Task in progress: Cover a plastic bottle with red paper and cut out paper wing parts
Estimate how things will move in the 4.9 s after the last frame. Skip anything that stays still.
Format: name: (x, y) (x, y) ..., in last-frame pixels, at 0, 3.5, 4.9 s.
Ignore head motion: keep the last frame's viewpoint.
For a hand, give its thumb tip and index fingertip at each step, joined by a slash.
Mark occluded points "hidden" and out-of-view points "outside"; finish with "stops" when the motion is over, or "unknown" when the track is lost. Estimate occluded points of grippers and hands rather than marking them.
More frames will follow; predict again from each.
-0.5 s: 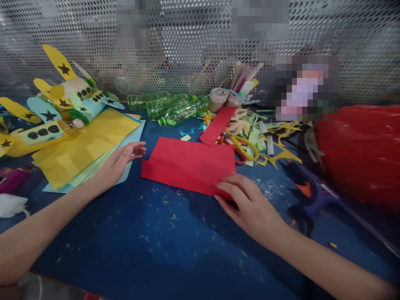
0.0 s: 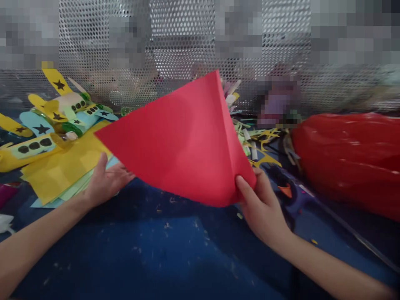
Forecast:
red paper sheet: (184, 142) (163, 158) (126, 118)
red and yellow handled scissors: hidden (257, 155) (202, 168)
right hand: (237, 177)/(240, 177) (254, 160)/(265, 162) (197, 177)/(201, 186)

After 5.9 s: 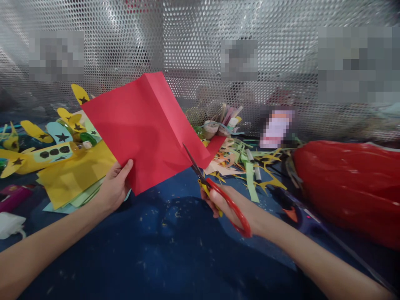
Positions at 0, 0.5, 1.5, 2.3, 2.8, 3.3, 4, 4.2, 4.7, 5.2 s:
red paper sheet: (144, 133) (144, 133) (145, 133) (145, 135) (147, 137) (156, 140) (156, 141) (152, 144) stops
left hand: (136, 158)/(135, 151) (135, 158)/(135, 152) (135, 159)/(135, 153) (134, 160)/(135, 153) (134, 159)/(135, 154) (138, 164)/(140, 158) (141, 167)/(143, 161) stops
right hand: (207, 192)/(204, 202) (207, 190)/(209, 203) (205, 190)/(215, 204) (203, 188)/(215, 205) (201, 188)/(213, 213) (213, 190)/(200, 204) (212, 192)/(207, 202) (214, 193)/(210, 202) stops

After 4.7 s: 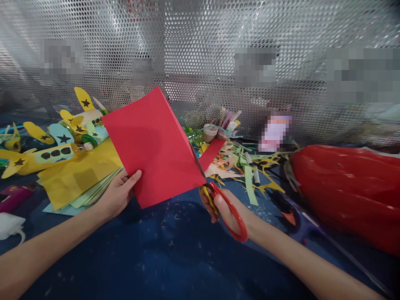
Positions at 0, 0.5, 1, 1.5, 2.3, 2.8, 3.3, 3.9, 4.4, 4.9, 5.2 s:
red paper sheet: (155, 148) (155, 148) (155, 148) (155, 150) (158, 153) (154, 153) (158, 161) (185, 193) (184, 183) (158, 149) (153, 145)
red and yellow handled scissors: (211, 187) (211, 186) (210, 186) (210, 185) (211, 185) (210, 186) (233, 164) (242, 166) (244, 165) (219, 181) (214, 187)
left hand: (143, 170)/(146, 163) (143, 169)/(146, 163) (142, 170)/(146, 164) (142, 170)/(145, 162) (146, 174)/(150, 168) (146, 170)/(149, 166) (140, 172)/(142, 167) (157, 189)/(161, 189) (156, 184)/(160, 184) (140, 164)/(143, 161) (137, 162)/(139, 160)
right hand: (210, 193)/(208, 204) (212, 194)/(210, 204) (211, 193)/(213, 203) (208, 191)/(212, 203) (214, 191)/(201, 206) (215, 177)/(202, 208) (218, 167)/(220, 177) (212, 171)/(227, 169) (219, 163)/(229, 168) (219, 171)/(216, 198) (211, 178)/(217, 210)

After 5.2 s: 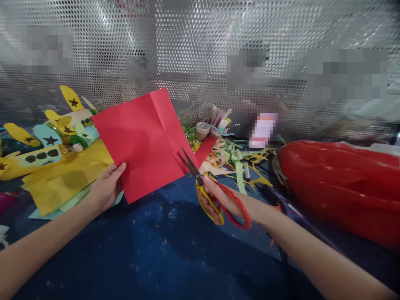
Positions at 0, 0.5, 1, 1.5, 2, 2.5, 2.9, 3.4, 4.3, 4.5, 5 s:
red paper sheet: (145, 144) (146, 146) (159, 155) (160, 155) (160, 155) (160, 155) (160, 156) (155, 160) (161, 173) (162, 174) (163, 176)
left hand: (129, 163)/(131, 160) (131, 163)/(134, 159) (139, 172)/(142, 169) (140, 174)/(144, 170) (139, 175)/(144, 170) (139, 175)/(144, 168) (139, 176)/(143, 170) (137, 173)/(141, 169) (142, 184)/(148, 179) (143, 186)/(150, 181) (144, 187)/(151, 182)

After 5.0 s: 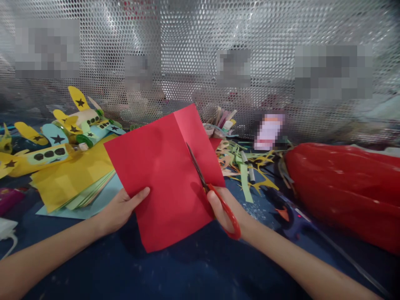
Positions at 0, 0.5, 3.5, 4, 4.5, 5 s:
red paper sheet: (167, 177) (165, 178) (162, 206) (160, 205) (155, 204) (169, 202)
red and yellow handled scissors: (209, 191) (208, 191) (215, 209) (213, 207) (211, 207) (212, 204)
left hand: (148, 187)/(155, 182) (148, 185)/(154, 180) (152, 159)/(178, 137) (153, 160)/(178, 137) (150, 160)/(177, 135) (154, 157)/(177, 131)
right hand: (205, 186)/(200, 200) (205, 187)/(212, 206) (214, 212)/(203, 227) (217, 213)/(218, 227) (214, 217)/(219, 225) (211, 211)/(221, 223)

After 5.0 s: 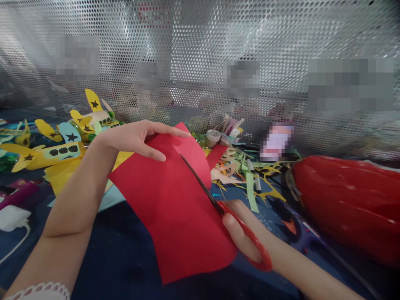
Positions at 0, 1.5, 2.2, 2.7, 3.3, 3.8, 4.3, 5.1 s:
red paper sheet: (177, 203) (182, 209) (181, 210) (182, 209) (184, 210) (185, 215) stops
left hand: (165, 159)/(188, 136) (179, 182)/(210, 152) (180, 182)/(210, 152) (180, 183)/(211, 148) (180, 174)/(206, 145) (184, 185)/(213, 152) (183, 184)/(211, 149) (185, 181)/(213, 154)
right hand: (220, 214)/(227, 229) (224, 221)/(213, 229) unknown

